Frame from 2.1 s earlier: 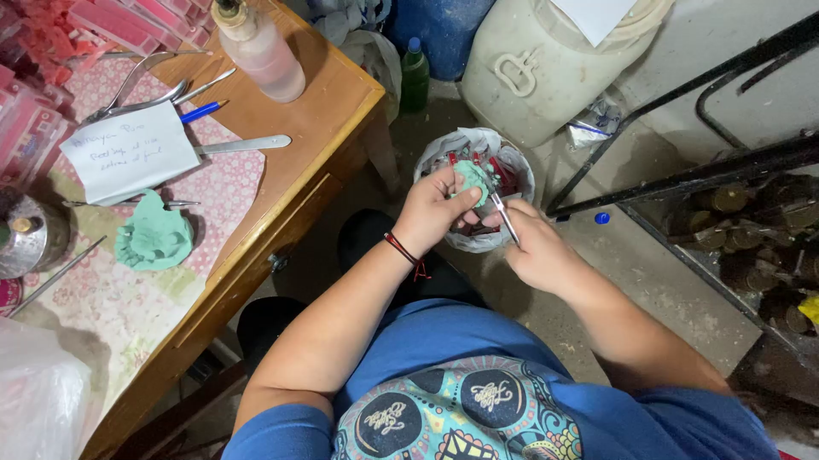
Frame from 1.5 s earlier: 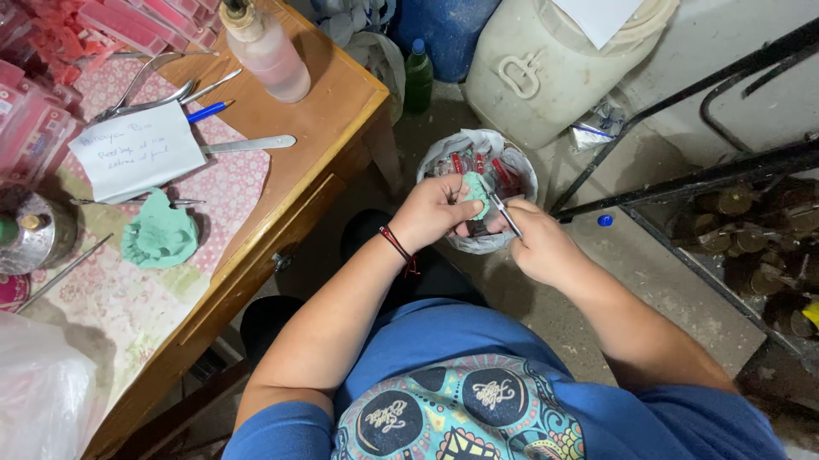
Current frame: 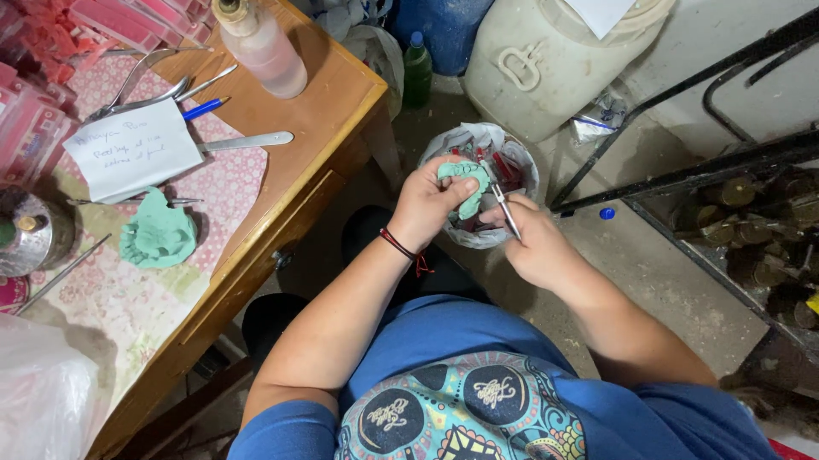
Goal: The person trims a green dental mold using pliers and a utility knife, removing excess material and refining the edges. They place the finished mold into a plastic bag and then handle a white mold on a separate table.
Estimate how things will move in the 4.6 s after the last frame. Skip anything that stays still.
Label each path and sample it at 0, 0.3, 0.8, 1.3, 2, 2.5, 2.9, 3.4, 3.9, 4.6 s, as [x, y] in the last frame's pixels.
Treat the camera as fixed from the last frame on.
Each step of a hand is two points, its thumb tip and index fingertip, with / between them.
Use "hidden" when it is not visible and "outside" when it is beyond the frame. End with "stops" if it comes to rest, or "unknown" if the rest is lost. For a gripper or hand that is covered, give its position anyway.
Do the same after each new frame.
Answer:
green horseshoe-shaped dental mold: [467, 181] [460, 178] [454, 162] [456, 171] [483, 194] [476, 182] [472, 187] [472, 186] [466, 178] [479, 184]
metal cutting pliers: [503, 206] [502, 204] [502, 211] [499, 206] [520, 171] [511, 197] [505, 202] [501, 202] [502, 206] [503, 198]
left hand: [472, 182]/[466, 163] [465, 176]/[459, 157] [456, 163]/[440, 124] [460, 171]/[454, 147] [495, 205]/[484, 179] [475, 180]/[481, 167] [473, 190]/[479, 178] [471, 192]/[472, 189] [471, 184]/[471, 179] [483, 185]/[486, 181]
right hand: [512, 240]/[481, 219] [515, 234]/[494, 222] [511, 250]/[473, 217] [511, 231]/[488, 232] [499, 180]/[497, 164] [523, 227]/[508, 187] [523, 231]/[503, 195] [515, 236]/[498, 204] [520, 242]/[493, 219] [512, 229]/[499, 225]

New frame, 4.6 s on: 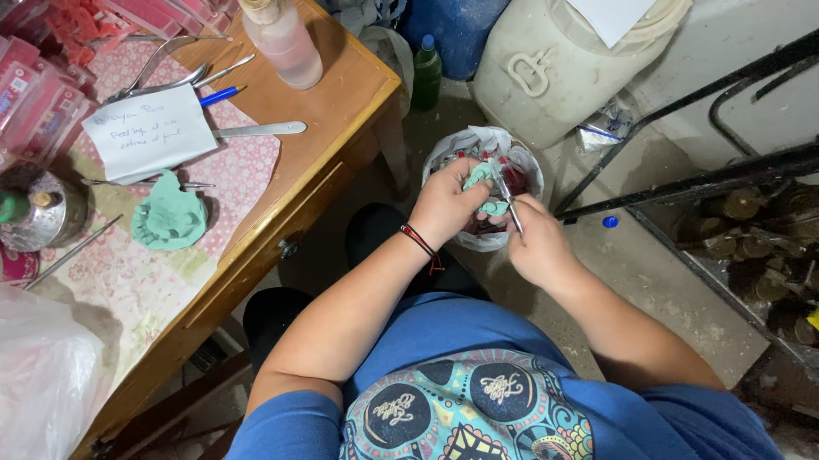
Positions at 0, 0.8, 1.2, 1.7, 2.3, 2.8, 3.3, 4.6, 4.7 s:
green horseshoe-shaped dental mold: [485, 185] [472, 167] [471, 172] [489, 177] [495, 176] [420, 178] [222, 361] outside outside
green rounded dental mold: [168, 215] [168, 215] [168, 215] [168, 215] [168, 215] [168, 215] [168, 215] [178, 206] [196, 208]
metal cutting pliers: [508, 201] [527, 199] [517, 202] [527, 188] [567, 177] [540, 186] [491, 182] [476, 190] [480, 192]
left hand: [489, 187]/[493, 183] [486, 171]/[472, 158] [483, 172]/[469, 160] [499, 186]/[494, 167] [499, 189]/[493, 174] [438, 209]/[412, 122] [260, 373]/[195, 329] [177, 212]/[138, 183] [193, 215]/[154, 182]
right hand: [515, 232]/[503, 227] [544, 244]/[516, 195] [531, 240]/[506, 207] [543, 190]/[548, 157] [597, 200]/[587, 162] [544, 227]/[529, 185] [503, 223]/[497, 186] [485, 231]/[465, 188] [488, 229]/[469, 187]

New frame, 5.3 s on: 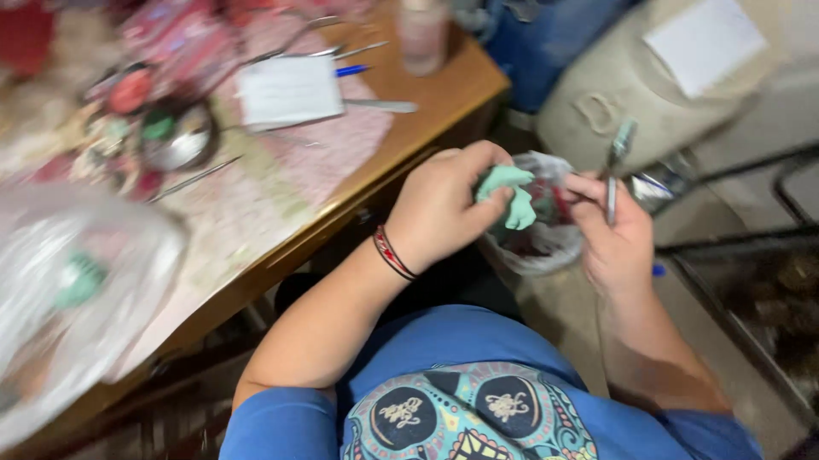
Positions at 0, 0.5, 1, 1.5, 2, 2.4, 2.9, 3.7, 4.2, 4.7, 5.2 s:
green rounded dental mold: [507, 194] [619, 215] [615, 210] [603, 212] [594, 189] [585, 211] [581, 201] [573, 180] [584, 198] [553, 163] [550, 168]
metal cutting pliers: [614, 170] [700, 169] [670, 162] [642, 174] [659, 177] [633, 179] [657, 176] [623, 184] [661, 185] [589, 219] [584, 214]
left hand: [509, 194]/[507, 164] [617, 211]/[610, 189] [618, 204]/[614, 181] [605, 206]/[606, 185] [591, 190]/[582, 174] [584, 207]/[586, 193] [575, 191]/[576, 181] [569, 184]/[559, 169] [587, 201]/[582, 171] [555, 167]/[547, 148] [554, 172]/[548, 150]
right hand: [569, 202]/[567, 181] [630, 197]/[645, 201] [644, 180]/[636, 190] [598, 212]/[611, 217] [630, 200]/[621, 207] [610, 198]/[606, 209] [633, 193]/[618, 194] [596, 223]/[594, 206] [618, 204]/[615, 194] [583, 257]/[565, 206] [583, 253]/[565, 202]

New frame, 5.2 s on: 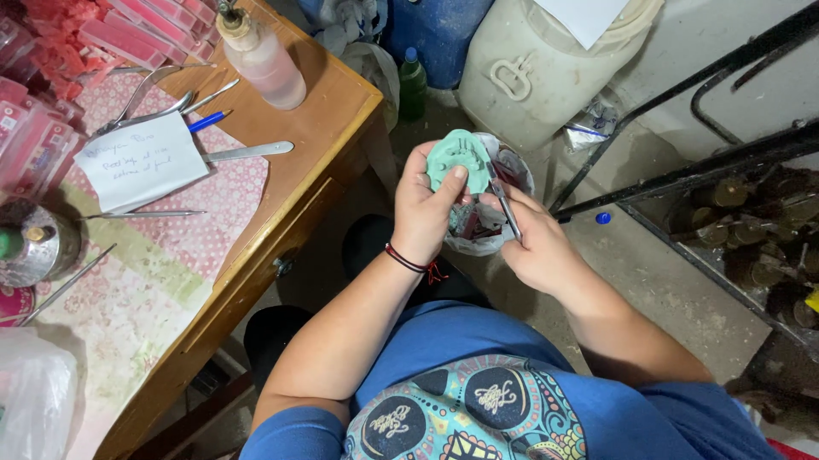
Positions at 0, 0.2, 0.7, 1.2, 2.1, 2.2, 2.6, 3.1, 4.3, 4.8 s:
green rounded dental mold: [458, 164] [460, 165] [467, 170] [469, 177] [469, 189] [467, 186] [476, 194] [475, 189] [486, 195] [480, 193]
metal cutting pliers: [503, 202] [504, 201] [509, 202] [513, 203] [518, 204] [521, 208] [531, 202] [545, 195] stops
left hand: [462, 168]/[452, 145] [463, 170]/[457, 149] [471, 175]/[469, 153] [473, 184]/[474, 165] [473, 193]/[474, 173] [472, 190]/[471, 169] [487, 193]/[485, 179] [477, 192]/[467, 153] [494, 221]/[472, 146] [485, 207]/[474, 151]
right hand: [512, 240]/[482, 194] [515, 241]/[481, 201] [517, 232]/[487, 203] [524, 232]/[504, 219] [534, 236]/[514, 227] [538, 242]/[504, 217] [560, 232]/[533, 194] [563, 227]/[545, 185] [542, 234]/[522, 192] [538, 228]/[520, 190]

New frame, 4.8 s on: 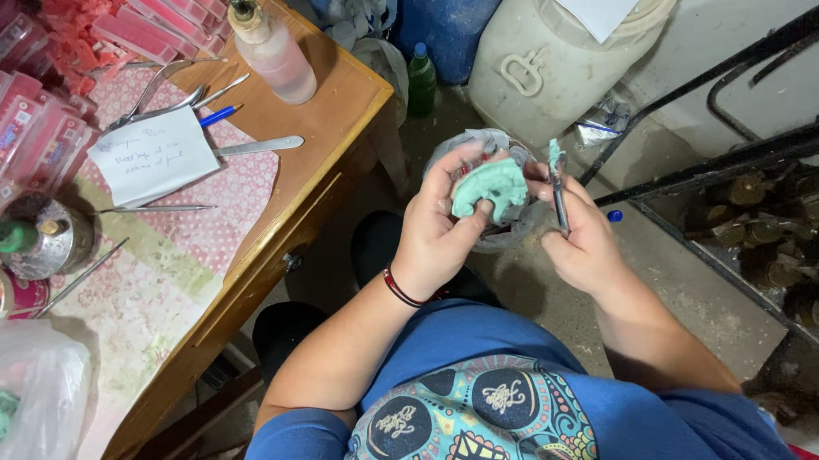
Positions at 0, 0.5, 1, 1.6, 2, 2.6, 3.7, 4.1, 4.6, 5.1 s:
green rounded dental mold: [490, 189] [494, 208] [475, 192] [462, 181] [459, 177] [471, 185] [447, 170] [457, 182] [458, 182] [463, 170]
metal cutting pliers: [558, 189] [587, 170] [567, 176] [531, 195] [518, 209] [510, 208] [507, 203] [516, 199] [516, 189] [523, 190]
left hand: [495, 203]/[485, 146] [486, 210]/[500, 178] [474, 200]/[466, 170] [461, 182]/[455, 150] [455, 178]/[448, 144] [466, 185]/[463, 158] [447, 170]/[446, 146] [455, 178]/[455, 147] [452, 179]/[452, 151] [457, 170]/[458, 144]
right hand: [549, 225]/[531, 186] [509, 225]/[529, 177] [526, 216]/[522, 185] [551, 237]/[510, 190] [541, 255]/[497, 203] [537, 246]/[503, 226] [531, 249]/[486, 210] [537, 226]/[511, 195] [546, 219]/[521, 198] [553, 225]/[514, 176]

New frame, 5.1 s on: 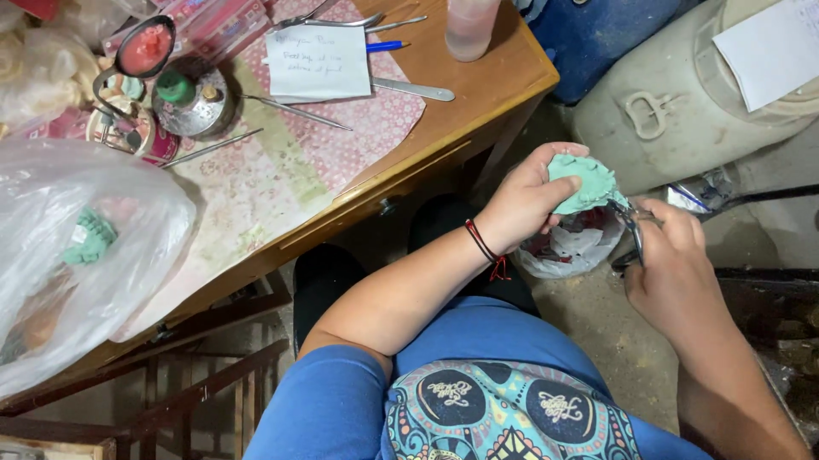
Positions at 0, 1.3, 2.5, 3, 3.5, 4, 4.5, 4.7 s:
green rounded dental mold: [581, 183] [563, 193] [585, 184] [586, 198] [586, 201] [582, 213] [576, 221] [577, 232]
metal cutting pliers: [631, 224] [636, 224] [649, 214] [627, 236] [621, 234] [619, 236] [612, 234] [609, 236]
left hand: [576, 181]/[586, 156] [569, 184]/[579, 167] [588, 185]/[595, 156] [587, 199]/[592, 178] [586, 203]/[592, 189] [583, 212]/[588, 200] [577, 224]/[580, 216] [582, 236]/[582, 232]
right hand: [646, 270]/[628, 206] [673, 246]/[660, 231] [675, 240]/[673, 208] [640, 282]/[609, 235] [626, 265]/[603, 246] [633, 268]/[614, 259] [634, 270]/[616, 255] [632, 274]/[611, 247]

